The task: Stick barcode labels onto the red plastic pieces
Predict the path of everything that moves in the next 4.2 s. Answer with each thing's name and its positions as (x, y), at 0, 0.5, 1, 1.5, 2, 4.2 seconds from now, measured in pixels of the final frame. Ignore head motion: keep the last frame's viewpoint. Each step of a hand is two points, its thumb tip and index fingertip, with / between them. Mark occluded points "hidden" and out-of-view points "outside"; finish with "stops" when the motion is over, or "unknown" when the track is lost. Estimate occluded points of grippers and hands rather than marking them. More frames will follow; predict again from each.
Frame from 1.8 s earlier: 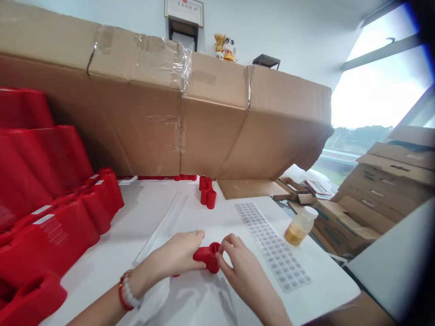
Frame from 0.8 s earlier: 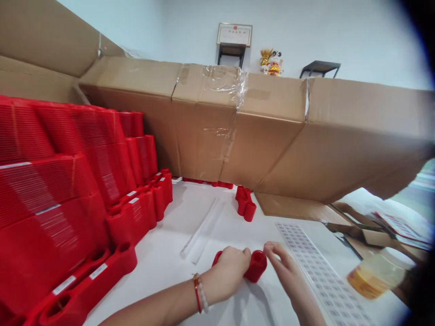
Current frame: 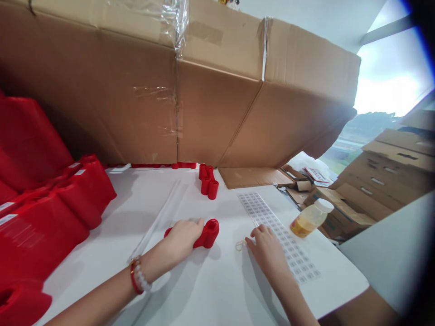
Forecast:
stack of red plastic wrenches: (198, 235) (190, 241) (189, 239) (193, 242) (188, 240) hidden
left hand: (200, 245)/(198, 233) (176, 252)/(183, 236) (175, 244)/(178, 229) stops
right hand: (247, 237)/(248, 241) (201, 245)/(194, 233) (198, 237)/(196, 239) (201, 217)/(202, 213) (196, 243)/(196, 244) (206, 242)/(212, 238)

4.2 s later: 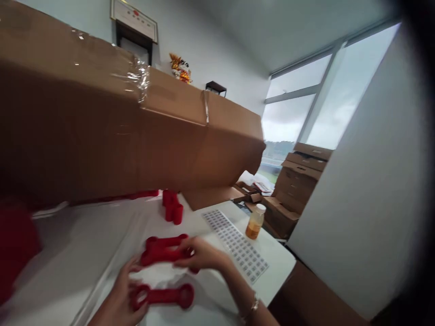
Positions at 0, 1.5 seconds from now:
right hand: (174, 270)/(180, 265) (168, 254)/(171, 251)

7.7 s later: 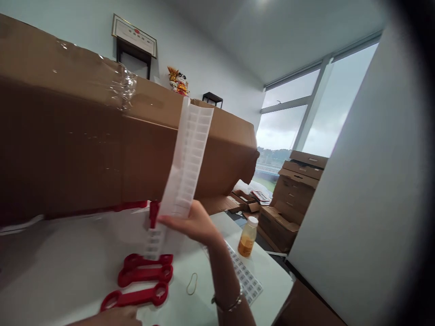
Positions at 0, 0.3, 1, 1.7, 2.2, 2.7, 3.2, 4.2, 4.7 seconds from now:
stack of red plastic wrenches: hidden (96, 283) (90, 277) (116, 220) (111, 231) (101, 240) (91, 244) (95, 245) (112, 230)
white barcode label backing strip: (184, 177) (162, 211) (130, 220) (178, 184) (174, 191) (171, 188) (171, 186) (175, 180) (173, 184)
small barcode label: hidden hidden (90, 307) (126, 256) (90, 239) (94, 244) (90, 245) (94, 245) (104, 231)
small barcode label: hidden hidden (84, 322) (117, 270) (62, 301) outside outside (59, 312) (47, 215)
small barcode label: hidden hidden outside (109, 285) (102, 301) (90, 319) outside outside (91, 291)
small barcode label: hidden hidden outside (99, 300) (91, 323) outside outside outside (83, 306)
right hand: (155, 221)/(158, 214) (147, 251)/(147, 230) (100, 271)/(116, 272) (146, 215)/(148, 223) (142, 221)/(144, 230) (135, 229)/(137, 238) (128, 232)/(133, 247) (127, 234)/(131, 247) (131, 225)/(137, 241)

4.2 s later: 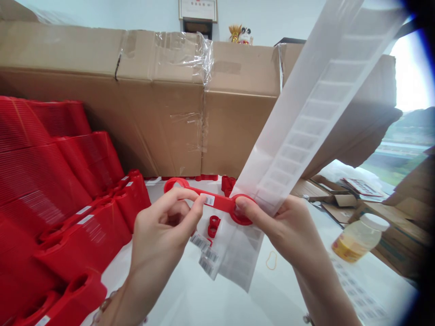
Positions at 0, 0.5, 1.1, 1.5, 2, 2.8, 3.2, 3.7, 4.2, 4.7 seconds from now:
stack of red plastic wrenches: (211, 200) (213, 191) (206, 194) (199, 196) (212, 192) (217, 192) (216, 198) stops
white barcode label backing strip: (285, 145) (272, 152) (262, 161) (247, 168) (264, 155) (280, 125) (275, 122) (269, 124) (267, 126) (264, 125)
small barcode label: (209, 200) (209, 190) (204, 193) (201, 197) (223, 204) hidden hidden hidden hidden hidden
small barcode label: (199, 241) (173, 172) (154, 160) (172, 168) (198, 181) (205, 202) (211, 201) stops
small barcode label: (212, 256) (210, 233) (205, 239) (204, 234) (216, 237) (236, 241) (232, 248) (233, 254) stops
small barcode label: (207, 266) (207, 242) (201, 250) (202, 243) (214, 246) (236, 251) (232, 259) (233, 266) stops
left hand: (204, 197)/(200, 207) (197, 185)/(173, 179) (195, 187)/(171, 173) unknown
right hand: (236, 197)/(236, 209) (231, 190)/(234, 205) (227, 188)/(225, 196) (222, 205)/(218, 198) (241, 185)/(235, 189) (251, 190)/(249, 200) (246, 192)/(244, 206) (245, 195)/(244, 209) stops

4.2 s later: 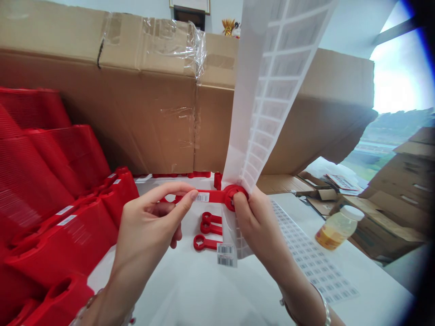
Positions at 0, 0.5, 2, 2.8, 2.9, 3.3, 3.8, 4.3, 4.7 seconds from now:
stack of red plastic wrenches: (211, 197) (210, 196) (198, 183) (210, 193) (210, 189) (225, 168) (219, 173) (210, 185) (209, 189)
white barcode label backing strip: (258, 122) (255, 121) (267, 126) (271, 130) (271, 129) (284, 126) (278, 125) (257, 134) (253, 133)
small barcode label: (203, 197) (202, 196) (200, 184) hidden hidden hidden hidden hidden hidden
small barcode label: (226, 249) (223, 250) (213, 230) (225, 228) (226, 227) (237, 213) (235, 225) (204, 190) (204, 191)
small barcode label: (226, 261) (223, 262) (212, 240) (224, 237) (226, 236) (235, 224) (220, 225) (202, 227) (197, 229)
left hand: (200, 190)/(197, 193) (199, 191)/(197, 195) (177, 174)/(162, 173) (191, 221)/(174, 192) (182, 197)/(169, 185) (216, 211)/(210, 207) (232, 225)/(230, 241) (199, 189)/(196, 200) (201, 188)/(198, 200)
right hand: (236, 190)/(234, 203) (235, 193)/(235, 205) (232, 183)/(224, 188) (239, 183)/(233, 188) (239, 181)/(233, 188) (255, 170)/(250, 179) (249, 173)/(245, 180) (239, 183)/(241, 196) (239, 189)/(239, 201)

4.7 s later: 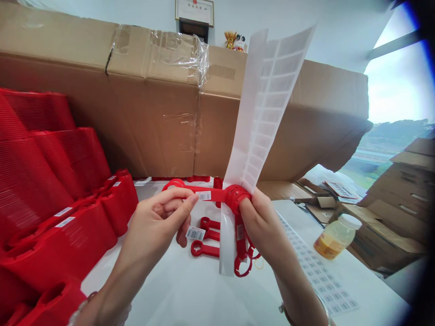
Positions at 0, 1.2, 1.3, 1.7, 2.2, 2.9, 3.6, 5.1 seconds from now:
stack of red plastic wrenches: (209, 194) (209, 195) (209, 195) (209, 197) (202, 188) (198, 200) (199, 193) (206, 200)
white barcode label backing strip: (253, 140) (253, 138) (253, 138) (256, 132) (252, 152) (252, 141) (255, 146) (250, 143)
small barcode label: (204, 196) (202, 196) (203, 196) (201, 197) (204, 189) (191, 199) (206, 192) (213, 230)
small barcode label: (196, 234) (194, 231) (193, 231) (195, 230) (139, 177) (154, 162) (152, 168) (191, 199)
left hand: (201, 193)/(198, 205) (199, 191)/(196, 204) (198, 192)/(196, 205) (200, 194)/(191, 208) (148, 188)/(113, 190) (196, 196)/(166, 178) (156, 178)/(146, 165) (184, 201)/(180, 197)
right hand: (238, 194)/(238, 206) (238, 198)/(234, 208) (238, 198)/(234, 208) (236, 202)/(235, 212) (234, 190)/(234, 203) (228, 200)/(227, 211) (232, 188)/(230, 197) (235, 199)/(237, 211)

